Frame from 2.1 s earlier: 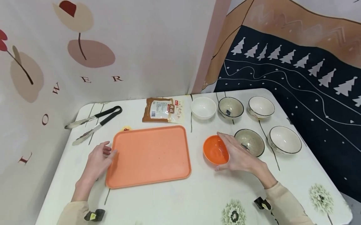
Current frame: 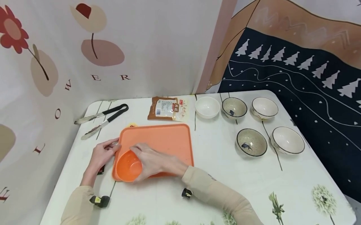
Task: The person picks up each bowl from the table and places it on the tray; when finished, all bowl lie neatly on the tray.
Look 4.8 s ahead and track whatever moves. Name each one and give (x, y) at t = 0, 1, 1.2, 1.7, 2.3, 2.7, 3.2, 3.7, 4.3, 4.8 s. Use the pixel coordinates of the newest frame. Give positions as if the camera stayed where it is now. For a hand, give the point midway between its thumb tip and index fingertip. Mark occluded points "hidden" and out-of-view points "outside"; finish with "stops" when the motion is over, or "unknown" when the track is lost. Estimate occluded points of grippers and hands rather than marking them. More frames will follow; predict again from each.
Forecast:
orange plastic bowl: (130, 166) (115, 169) (116, 169) stops
plain white bowl: (208, 108) (208, 108) (208, 108) (208, 108) (208, 108) (208, 108) (207, 108) (206, 107) (196, 104) (177, 109)
right hand: (125, 165) (109, 170) (110, 167) (136, 133) (172, 103) (188, 101) (200, 104) (202, 107) (190, 104) (173, 108)

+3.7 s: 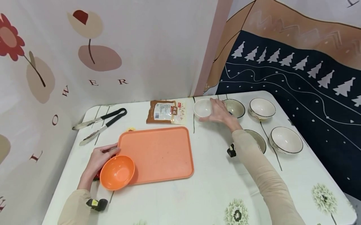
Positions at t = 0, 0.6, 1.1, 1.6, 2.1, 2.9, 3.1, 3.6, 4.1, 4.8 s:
plain white bowl: (204, 109) (194, 106) (175, 111) (151, 121) (133, 132) (122, 136) stops
right hand: (200, 109) (189, 106) (171, 111) (146, 121) (130, 131) (118, 135) (117, 135) (122, 126) (143, 118) (177, 113)

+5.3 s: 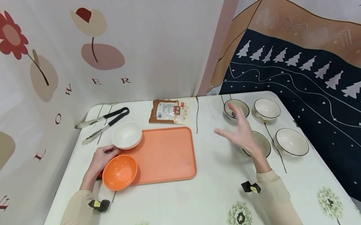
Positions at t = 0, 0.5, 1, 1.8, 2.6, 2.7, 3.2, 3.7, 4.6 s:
gray ceramic bowl with blue motif: (258, 144) (258, 144) (258, 144) (254, 145) (244, 138) (240, 136) (217, 138) (195, 144) (161, 164)
right hand: (217, 116) (244, 127) (254, 139) (252, 146) (241, 138) (236, 136) (214, 138) (191, 145) (158, 165)

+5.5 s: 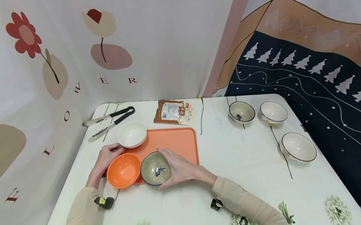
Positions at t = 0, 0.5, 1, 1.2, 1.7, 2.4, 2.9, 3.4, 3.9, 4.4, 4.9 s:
gray ceramic bowl with blue motif: (241, 112) (241, 112) (241, 112) (241, 112) (241, 112) (241, 112) (241, 112) (242, 112) (239, 108) (225, 107) (207, 111)
right hand: (152, 169) (153, 166) (169, 144) (178, 134) (203, 116) (229, 104) (238, 108) (239, 111) (236, 108) (222, 106) (203, 111)

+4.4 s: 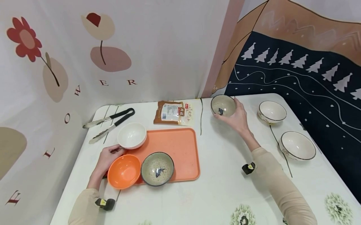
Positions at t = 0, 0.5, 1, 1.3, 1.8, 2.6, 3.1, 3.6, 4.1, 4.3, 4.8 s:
gray ceramic bowl with blue motif: (223, 107) (205, 111) (187, 120) (178, 126) (166, 133) (161, 133) stops
right hand: (221, 106) (202, 111) (184, 120) (174, 124) (163, 131) (157, 132) (156, 131) (160, 129) (175, 122) (184, 121) (207, 117)

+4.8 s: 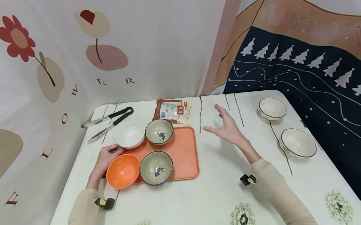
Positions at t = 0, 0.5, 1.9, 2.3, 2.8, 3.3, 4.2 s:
cream bowl with dark rim: (298, 143) (298, 143) (298, 143) (298, 143) (297, 142) (297, 142) (287, 137)
right hand: (206, 115) (227, 114) (293, 127) (293, 136) (294, 139) (296, 141) (286, 137)

